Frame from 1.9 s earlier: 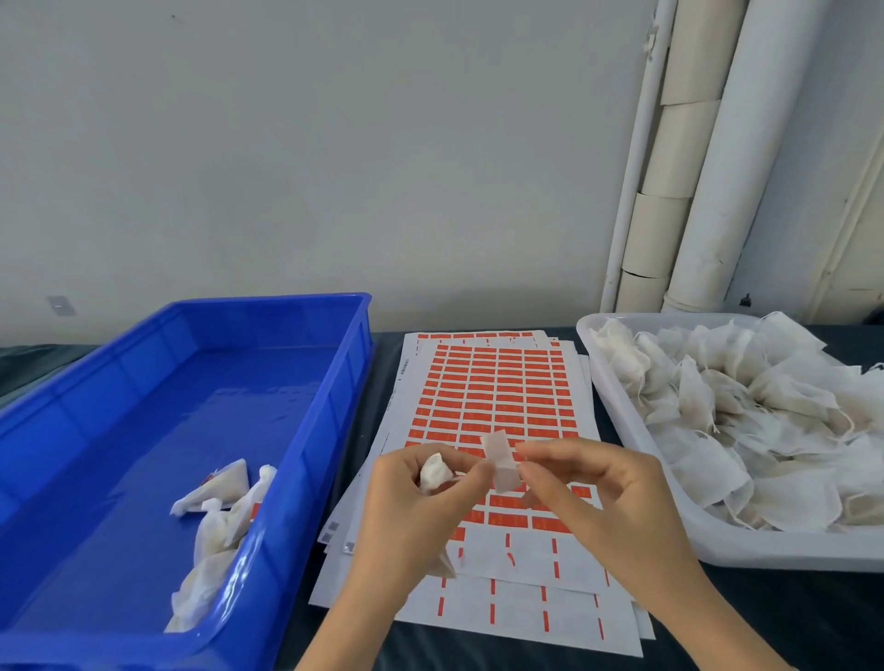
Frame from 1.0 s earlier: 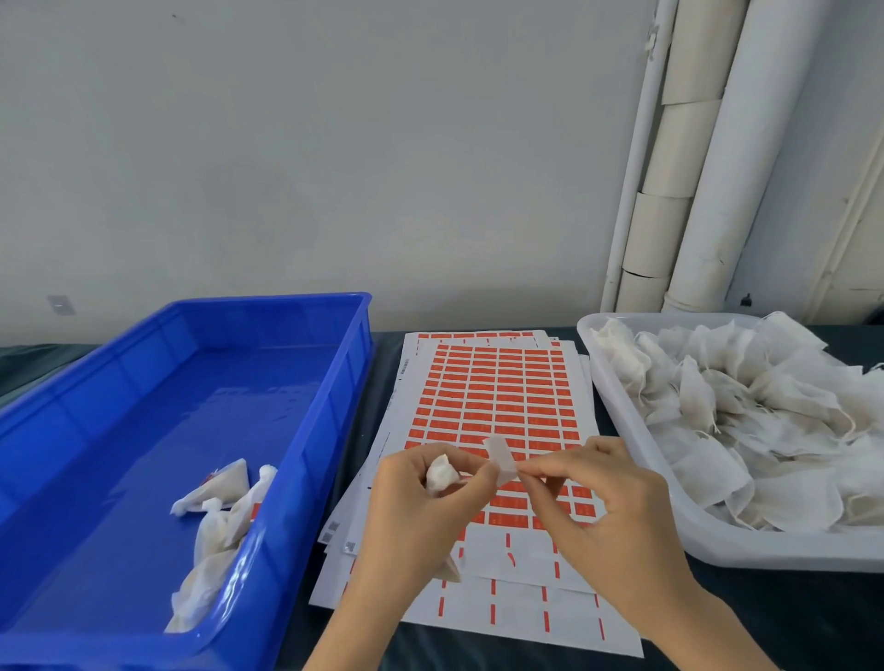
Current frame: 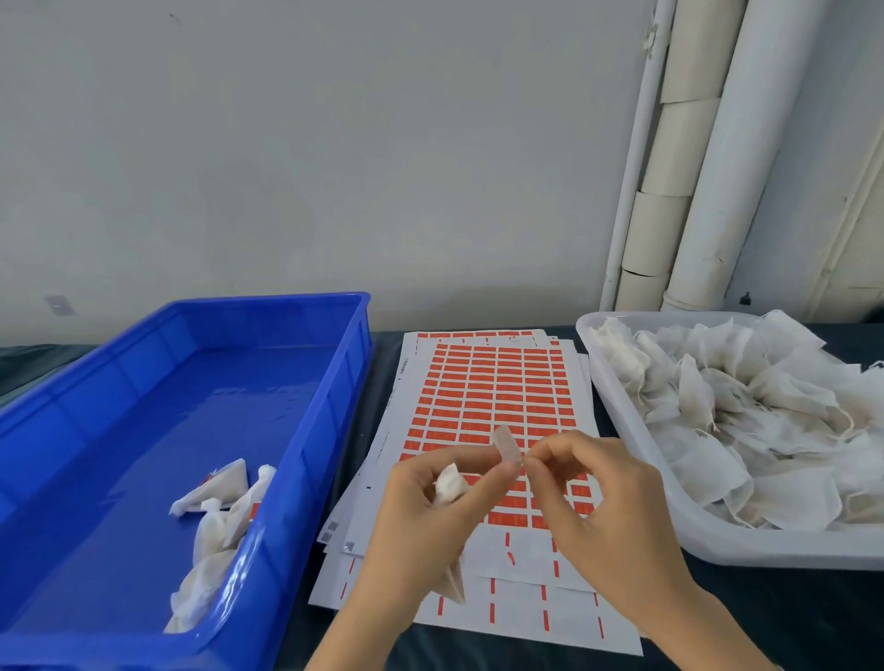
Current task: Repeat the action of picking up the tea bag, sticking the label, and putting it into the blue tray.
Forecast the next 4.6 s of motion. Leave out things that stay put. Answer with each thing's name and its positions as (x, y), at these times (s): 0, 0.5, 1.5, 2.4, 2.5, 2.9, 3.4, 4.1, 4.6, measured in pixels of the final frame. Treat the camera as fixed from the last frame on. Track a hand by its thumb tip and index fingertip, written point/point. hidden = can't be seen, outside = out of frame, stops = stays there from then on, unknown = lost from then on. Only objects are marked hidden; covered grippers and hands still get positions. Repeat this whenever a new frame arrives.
white tea bag: (449, 501) (459, 501) (458, 500) (454, 498) (449, 496) (450, 500) (448, 516) (438, 520) (429, 513)
red sticker label: (510, 450) (510, 455) (516, 452) (518, 459) (513, 461) (510, 474) (506, 471) (492, 476) (480, 461)
left hand: (522, 457)/(521, 453) (524, 468)/(520, 474) (524, 466)/(524, 457) (498, 455)/(510, 468) (495, 454)/(507, 458) (495, 457)/(504, 475) (488, 448)/(496, 470) (474, 453)/(479, 468) (473, 459)/(468, 456)
right hand: (517, 472)/(522, 465) (518, 469)/(520, 465) (516, 447)/(519, 447) (529, 450)/(502, 438) (537, 440)/(503, 430) (521, 463)/(514, 450) (518, 498)/(506, 458) (505, 510)/(488, 467) (481, 451)/(486, 449)

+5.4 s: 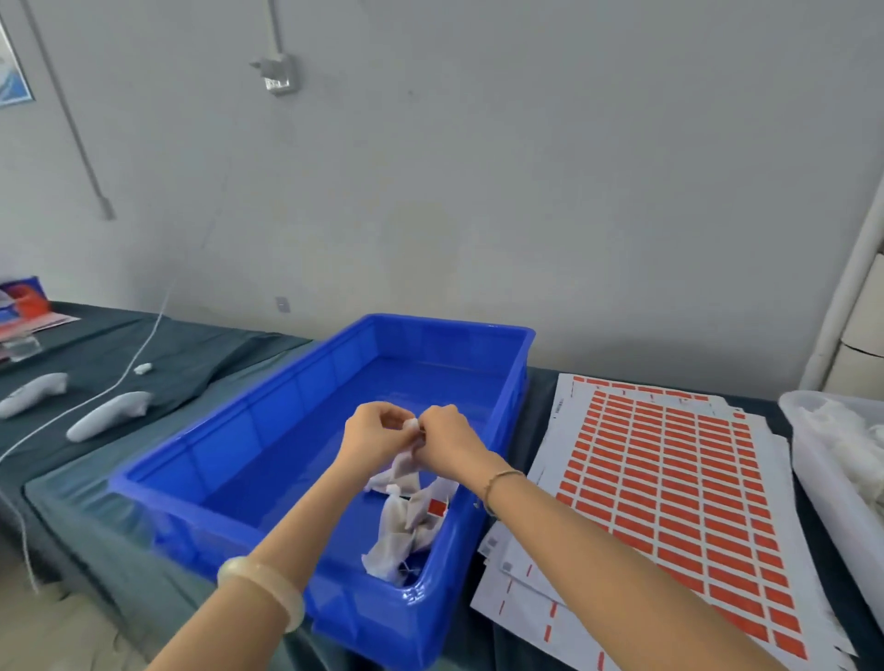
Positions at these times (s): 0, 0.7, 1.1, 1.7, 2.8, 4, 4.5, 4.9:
white tea bag: (406, 459) (430, 474) stops
white tea bag: hidden hidden outside outside (708, 434) (708, 551) (681, 525) (681, 505)
left hand: (416, 426)/(416, 427) (797, 434)/(804, 430) outside outside (717, 452)/(711, 447) (713, 481)/(728, 501) (689, 479)/(711, 503) (710, 513)/(706, 477)
right hand: (422, 445)/(432, 446) (848, 446)/(835, 428) outside outside (712, 409)/(730, 410) (736, 439)/(728, 428) (756, 442)/(749, 435) (706, 516)/(703, 532)

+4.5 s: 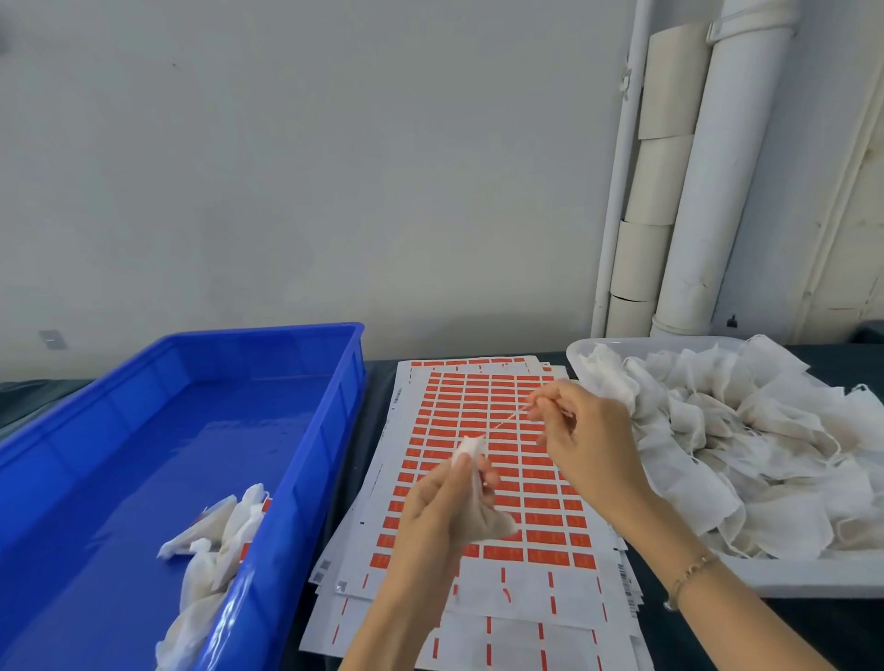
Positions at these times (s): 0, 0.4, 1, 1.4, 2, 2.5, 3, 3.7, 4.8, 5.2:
white tea bag: (479, 495) (476, 477) (480, 489) (491, 498) (491, 493) (495, 502) (498, 506) (497, 508) (430, 515) (393, 558)
left hand: (474, 453)/(499, 467) (500, 477)/(497, 443) (480, 451)/(482, 450) (480, 458)/(490, 468) (481, 454)/(490, 461) (502, 466)/(510, 466) (502, 458)/(504, 462) (498, 466)/(500, 476) (461, 478)/(467, 477) (412, 527)/(420, 530)
right hand: (531, 400)/(527, 394) (496, 482)/(491, 498) (489, 461)/(498, 449) (489, 469)/(492, 469) (491, 485)/(486, 475) (504, 489)/(500, 471) (512, 491)/(515, 461) (508, 491)/(512, 473) (500, 467)/(500, 457) (479, 614)/(470, 527)

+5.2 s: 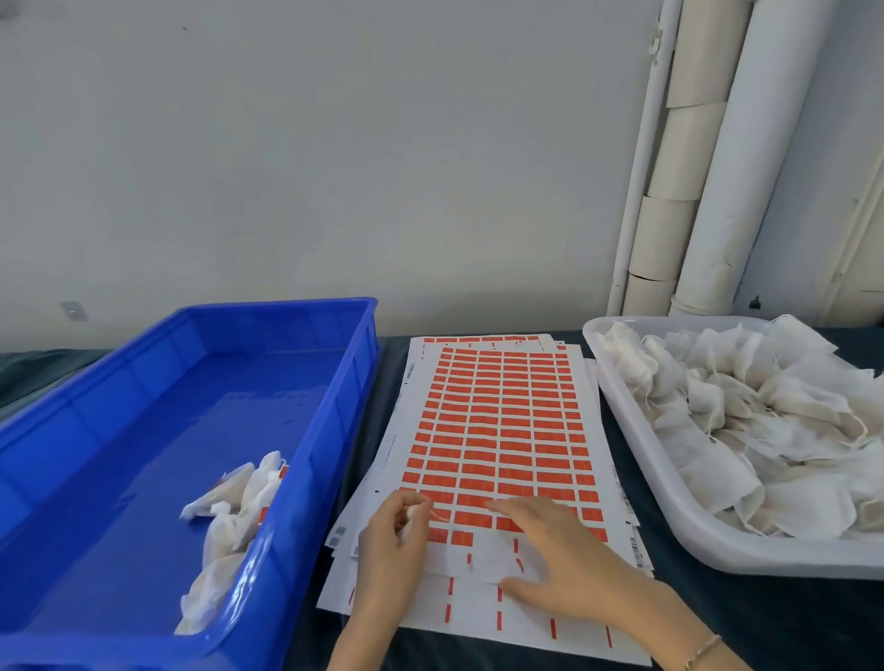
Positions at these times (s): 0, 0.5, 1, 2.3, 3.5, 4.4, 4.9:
red sticker label: (463, 538) (463, 538) (463, 538) (454, 515) (412, 496) (491, 497) (483, 513)
left hand: (426, 497)/(433, 500) (422, 505)/(439, 504) (450, 516)/(455, 503) (472, 522)/(468, 506) (403, 476)/(405, 477) (457, 500)/(458, 476) (447, 479)/(459, 460)
right hand: (490, 581)/(482, 499) (498, 569)/(502, 536) (474, 526)/(489, 502) (488, 527)/(502, 497) (460, 485)/(454, 500) (479, 489)/(482, 467) (479, 495)/(462, 503)

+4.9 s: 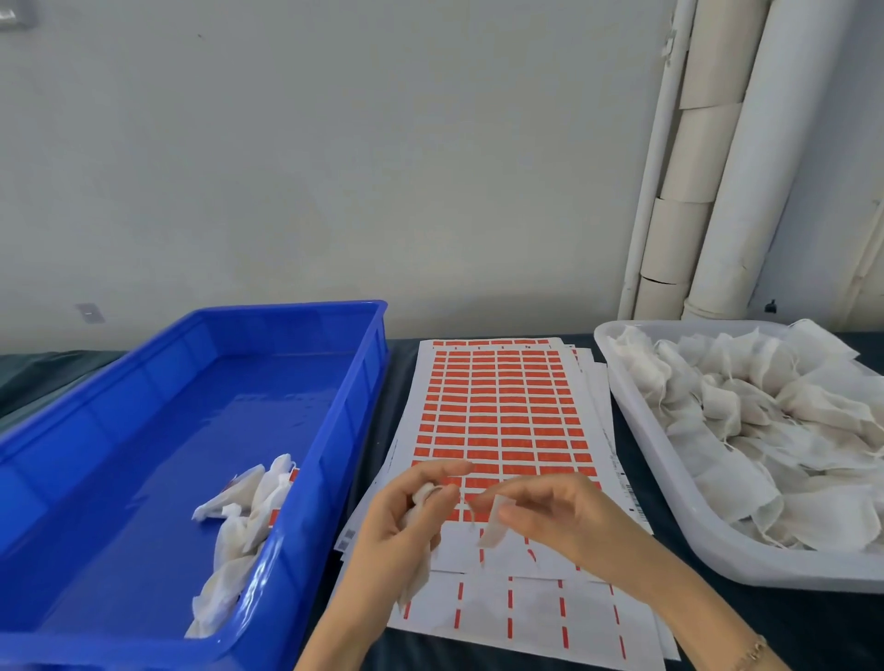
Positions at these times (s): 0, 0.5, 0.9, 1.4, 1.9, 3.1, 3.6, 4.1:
white tea bag: (418, 542) (417, 543) (408, 517) (430, 494) (433, 488) (427, 521) (430, 533) (434, 538)
red sticker label: (495, 522) (493, 525) (521, 496) (514, 466) (505, 476) stops
left hand: (458, 486)/(469, 466) (457, 490)/(471, 475) (461, 494)/(462, 484) (503, 484)/(504, 476) (501, 474)/(498, 474) (493, 466)/(491, 482) (491, 465)/(502, 470) (488, 459)/(501, 474)
right hand: (490, 503)/(472, 510) (486, 501)/(470, 531) (518, 467)/(489, 490) (518, 455)/(508, 446) (509, 461)/(498, 449) (515, 470)/(504, 444) (505, 466)/(506, 459) (504, 472)/(504, 466)

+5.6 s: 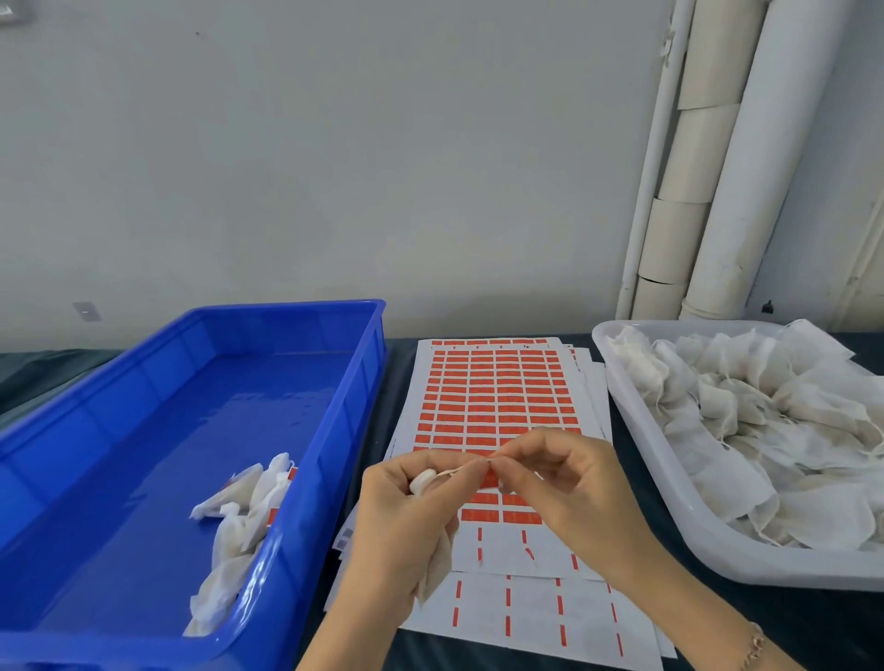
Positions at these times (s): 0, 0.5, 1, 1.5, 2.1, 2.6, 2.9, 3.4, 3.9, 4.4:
white tea bag: (434, 533) (389, 502) (218, 481) (242, 478) (278, 473) stops
red sticker label: (490, 473) (402, 469) hidden hidden hidden hidden hidden (263, 466) stops
white tea bag: hidden hidden hidden hidden (731, 478) (733, 482) (743, 451) (660, 411) (542, 484) (503, 518)
left hand: (489, 463)/(492, 460) (383, 467)/(394, 428) (200, 456)/(215, 452) (312, 403)/(327, 395) (701, 407)/(722, 396) (712, 443)/(715, 439) (733, 397)/(721, 398) (624, 374)/(640, 390) (541, 423)/(495, 394) (510, 456)/(517, 467)
right hand: (494, 460)/(487, 456) (422, 458)/(412, 435) (225, 447)/(246, 464) (319, 428)/(313, 409) (760, 409)/(760, 430) (732, 455)/(733, 468) (742, 406)/(736, 411) (617, 415)/(636, 362) (543, 442)/(535, 424) (516, 459)/(516, 455)

